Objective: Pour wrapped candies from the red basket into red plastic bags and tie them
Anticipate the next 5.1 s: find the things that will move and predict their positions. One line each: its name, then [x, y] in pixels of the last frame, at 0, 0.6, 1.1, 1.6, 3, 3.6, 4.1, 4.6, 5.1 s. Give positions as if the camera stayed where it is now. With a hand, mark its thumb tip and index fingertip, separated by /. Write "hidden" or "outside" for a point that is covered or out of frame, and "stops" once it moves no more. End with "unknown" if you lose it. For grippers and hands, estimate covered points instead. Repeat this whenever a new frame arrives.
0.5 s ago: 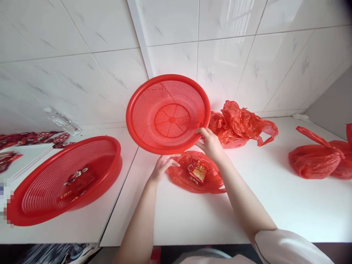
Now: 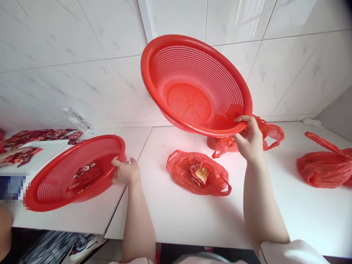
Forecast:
red perforated plastic basket: [195, 88] [201, 86] [160, 113] [69, 198] [87, 167] stops
red perforated plastic basket: [78, 172] [140, 133] [152, 133] [162, 134] stops
red plastic bag: [198, 174] [198, 174] [198, 174] [198, 174] [198, 174] [198, 174] [207, 180] [222, 195] [208, 178]
bunch of wrapped candies: [85, 177] [143, 133] [155, 134] [166, 135] stops
left hand: [132, 160]/[118, 159] [150, 153]/[139, 153] unknown
right hand: [230, 131]/[235, 123] [235, 130]/[240, 122] [207, 142]/[210, 133] [136, 194]/[133, 182] [152, 194]/[144, 184] [221, 195]/[216, 195] [242, 173]/[242, 174] [243, 140]/[246, 129] [211, 158]/[202, 156]

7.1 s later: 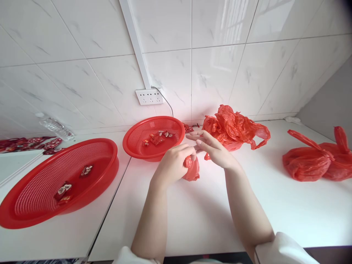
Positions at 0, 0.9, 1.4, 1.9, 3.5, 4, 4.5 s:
red plastic bag: [191, 168] [194, 170] [192, 174] [194, 161] hidden [297, 171] [314, 168]
left hand: [183, 160]/[193, 164] [191, 157]/[198, 156] [189, 143]/[190, 146] [166, 146]/[162, 155] [183, 152]/[180, 155] [185, 158]/[183, 160] [160, 154]/[160, 157]
right hand: [198, 140]/[191, 137] [201, 141]/[203, 139] [201, 143]/[203, 141] [216, 129]/[216, 130] unknown

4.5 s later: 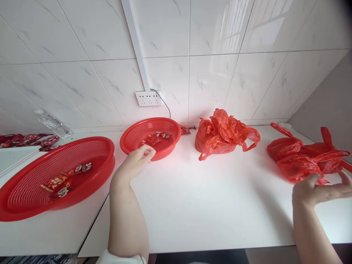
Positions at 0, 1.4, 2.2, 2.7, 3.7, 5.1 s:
red plastic bag: [229, 128] [177, 143] [181, 169] [186, 170] [177, 182] [177, 179]
bunch of wrapped candies: [154, 138] [154, 138] [154, 138] [154, 138] [154, 138] [150, 132]
left hand: [155, 151]/[154, 155] [157, 131]/[159, 131] [165, 150]/[170, 155] [186, 172]/[181, 175] [158, 193]/[162, 177] [155, 162]/[154, 163]
right hand: [309, 174]/[333, 167] [203, 132]/[203, 139] [211, 147]/[205, 153] [218, 153]/[211, 160] [186, 168]/[183, 169] [183, 180]/[179, 175]

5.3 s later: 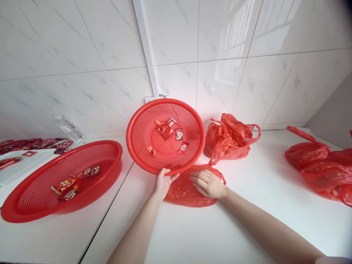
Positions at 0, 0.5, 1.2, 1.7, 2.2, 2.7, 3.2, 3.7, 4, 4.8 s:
red perforated plastic basket: [166, 136] [185, 133] [168, 131] [183, 130] [169, 130] [150, 129] [162, 125] [171, 126] [179, 129] [172, 127]
red plastic bag: [191, 187] [191, 194] [187, 187] [187, 193] [184, 187] [184, 182] [185, 184] [182, 200] [185, 201] [185, 198]
bunch of wrapped candies: [167, 133] [196, 160] [186, 156] [196, 162] [185, 159] [176, 152] [183, 154] [190, 156] [194, 160] [183, 160]
left hand: [170, 169]/[168, 171] [182, 176]/[185, 171] [174, 172]/[175, 167] [183, 178]/[185, 173] [172, 171]/[172, 167] [164, 169]/[164, 167] [171, 171]/[171, 162] [176, 172]/[182, 169] [176, 172]/[184, 166] [171, 172]/[174, 170]
right hand: [195, 185]/[189, 180] [193, 184]/[190, 166] [197, 183]/[193, 182] [197, 179]/[197, 161] [203, 173]/[197, 173] [196, 185]/[188, 185] [199, 187]/[189, 174] [193, 186]/[188, 182] [196, 187]/[190, 184] [180, 171]/[176, 160]

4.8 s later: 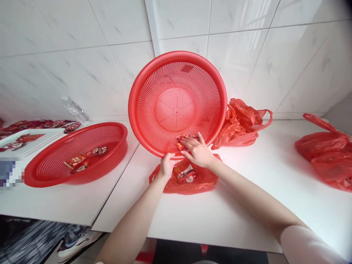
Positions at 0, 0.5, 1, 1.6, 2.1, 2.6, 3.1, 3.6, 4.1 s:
red perforated plastic basket: [177, 105] [176, 109] [179, 106] [182, 107] [177, 105] [175, 114] [192, 109] [185, 111] [181, 105]
bunch of wrapped candies: [187, 142] [186, 141] [186, 142] [187, 144] [183, 143] [188, 172] stops
left hand: [174, 153]/[177, 152] [174, 153]/[177, 150] [175, 153]/[177, 152] [175, 153]/[178, 151] [174, 153]/[178, 148] [173, 152]/[177, 149] [181, 156]/[185, 151] [178, 154]/[180, 153] [176, 154]/[178, 152]
right hand: [183, 152]/[180, 142] [184, 156]/[178, 153] [189, 148]/[186, 139] [200, 145]/[191, 135] [188, 155]/[184, 146] [191, 156]/[182, 153] [187, 155]/[185, 143] [191, 145]/[189, 144] [193, 149]/[187, 149]

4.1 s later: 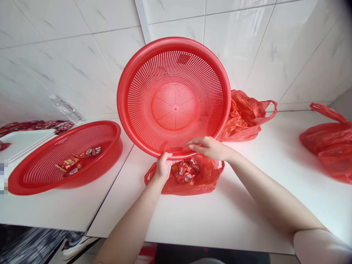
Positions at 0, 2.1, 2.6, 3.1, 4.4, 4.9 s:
red perforated plastic basket: [69, 157] hidden [165, 122] stops
red perforated plastic basket: [174, 99] [7, 213] [50, 153] stops
red plastic bag: [186, 176] [186, 176] [186, 176] [183, 173] [192, 172] [186, 162]
right hand: [191, 148]/[184, 148] [116, 181]/[120, 162] [108, 188]/[109, 150] [225, 162]/[209, 139] [209, 133]/[198, 117] [201, 150]/[187, 148]

